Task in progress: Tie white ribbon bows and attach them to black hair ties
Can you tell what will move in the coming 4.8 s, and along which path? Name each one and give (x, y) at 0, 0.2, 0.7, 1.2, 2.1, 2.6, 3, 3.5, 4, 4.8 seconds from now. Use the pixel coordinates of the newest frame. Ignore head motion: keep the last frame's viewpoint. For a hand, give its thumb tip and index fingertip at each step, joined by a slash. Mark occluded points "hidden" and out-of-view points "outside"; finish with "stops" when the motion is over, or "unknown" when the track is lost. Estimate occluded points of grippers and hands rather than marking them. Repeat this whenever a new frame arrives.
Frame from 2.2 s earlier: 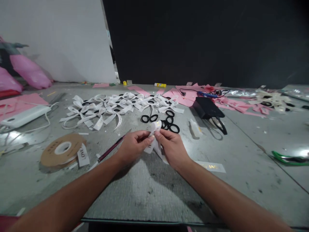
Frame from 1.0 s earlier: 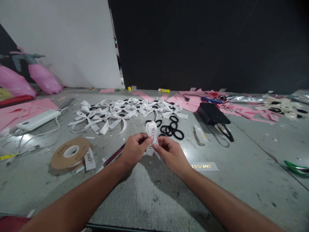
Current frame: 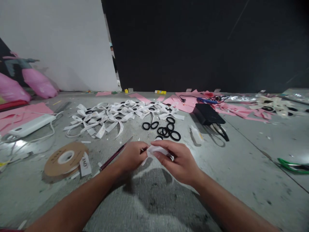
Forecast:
white printed ribbon strip: (154, 152) (159, 161) (159, 159) (159, 164) (154, 144) (157, 144) (156, 146) stops
left hand: (151, 153)/(149, 157) (160, 174)/(161, 176) (162, 173)/(155, 175) (160, 177)/(152, 178) (155, 148)/(148, 155) (157, 148)/(153, 153) (159, 150)/(152, 158) (153, 152)/(155, 153) (157, 151)/(154, 156) (156, 148)/(154, 152)
right hand: (156, 153)/(148, 146) (159, 149)/(151, 147) (159, 150)/(152, 135) (155, 153)/(149, 152) (158, 146)/(150, 147) (158, 144)/(158, 151) (156, 147)/(154, 137) (157, 145)/(153, 146) (157, 142)/(158, 151) (156, 142)/(164, 154)

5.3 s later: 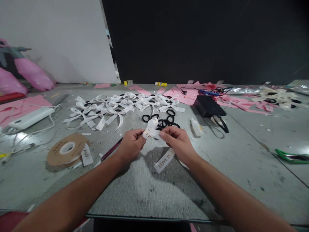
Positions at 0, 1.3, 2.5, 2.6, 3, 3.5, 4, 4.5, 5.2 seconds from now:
white printed ribbon strip: (152, 130) (152, 139) (153, 135) (152, 134) (153, 138) (155, 139) (154, 138) stops
left hand: (150, 135)/(149, 140) (149, 142)/(151, 146) (151, 136)/(149, 139) (148, 133)/(147, 138) (151, 135)/(148, 141) (153, 137)/(150, 144) (148, 132)/(147, 143) stops
right hand: (159, 132)/(161, 138) (154, 143)/(153, 133) (157, 135)/(156, 131) (158, 135)/(157, 132) (154, 136)/(154, 135) (153, 139)/(153, 133) (153, 140)/(154, 131) (152, 139)/(156, 131) (153, 139)/(158, 133)

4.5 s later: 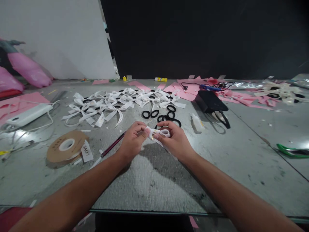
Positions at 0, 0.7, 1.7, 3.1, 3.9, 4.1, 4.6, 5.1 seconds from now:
white printed ribbon strip: (153, 134) (153, 134) (151, 133) (152, 129) (156, 124) (155, 128) (154, 129) (153, 130)
left hand: (149, 129)/(150, 136) (149, 129)/(149, 135) (146, 124)/(145, 132) (148, 134)/(148, 119) (146, 131)/(143, 133) (149, 132)/(142, 115) (149, 126)/(149, 127) (149, 123)/(150, 125)
right hand: (153, 135)/(157, 127) (154, 135)/(158, 129) (153, 134)/(156, 131) (153, 131)/(153, 130) (162, 123)/(162, 122) (158, 127)/(160, 125) (162, 125)/(159, 128) (160, 126)/(159, 131)

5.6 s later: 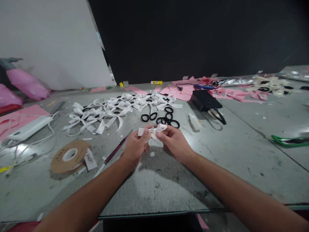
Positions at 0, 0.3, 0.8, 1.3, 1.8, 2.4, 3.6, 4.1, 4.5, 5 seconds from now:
left hand: (150, 128)/(152, 126) (154, 131)/(153, 125) (159, 141)/(159, 136) (155, 130)/(150, 139) (141, 122)/(146, 131) (149, 128)/(146, 129) (138, 121)/(148, 126) (132, 120)/(143, 124) (154, 130)/(154, 132) (154, 131)/(154, 133)
right hand: (154, 132)/(153, 131) (155, 129)/(158, 134) (157, 130)/(161, 130) (158, 129)/(154, 130) (159, 126)/(159, 140) (161, 129)/(158, 122) (158, 128)/(155, 136) (160, 126)/(157, 138) (158, 130)/(158, 126) (154, 136)/(154, 138)

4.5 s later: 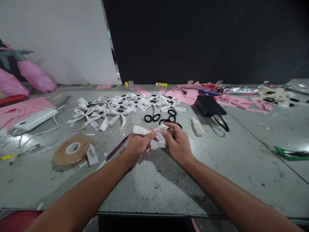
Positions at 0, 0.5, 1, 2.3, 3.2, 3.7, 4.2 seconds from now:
left hand: (158, 131)/(157, 132) (159, 132)/(157, 133) (161, 138)/(157, 129) (147, 124)/(150, 133) (158, 133)/(157, 129) (162, 140)/(163, 135) (155, 128)/(149, 141)
right hand: (162, 130)/(162, 127) (158, 136)/(157, 138) (157, 135)/(154, 130) (163, 128)/(159, 138) (160, 130)/(159, 132) (157, 135)/(158, 133) (157, 136)/(160, 128)

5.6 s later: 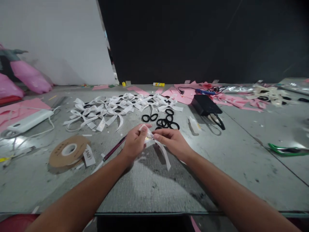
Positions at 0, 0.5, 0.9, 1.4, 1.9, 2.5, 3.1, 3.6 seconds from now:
white printed ribbon strip: (152, 137) (158, 130) (155, 133) (154, 136) (156, 137) (155, 137) (154, 134) (157, 134)
left hand: (148, 125)/(151, 128) (158, 135)/(155, 129) (153, 130)/(152, 139) (157, 134)/(154, 133) (156, 136)/(152, 135) (157, 137)/(153, 136) (155, 131)/(153, 131) (150, 128)/(157, 128)
right hand: (154, 135)/(151, 136) (157, 129)/(158, 136) (155, 135)/(156, 127) (156, 132)/(156, 127) (158, 132)/(159, 128) (157, 133)/(159, 127) (153, 135)/(158, 127) (151, 135)/(153, 143)

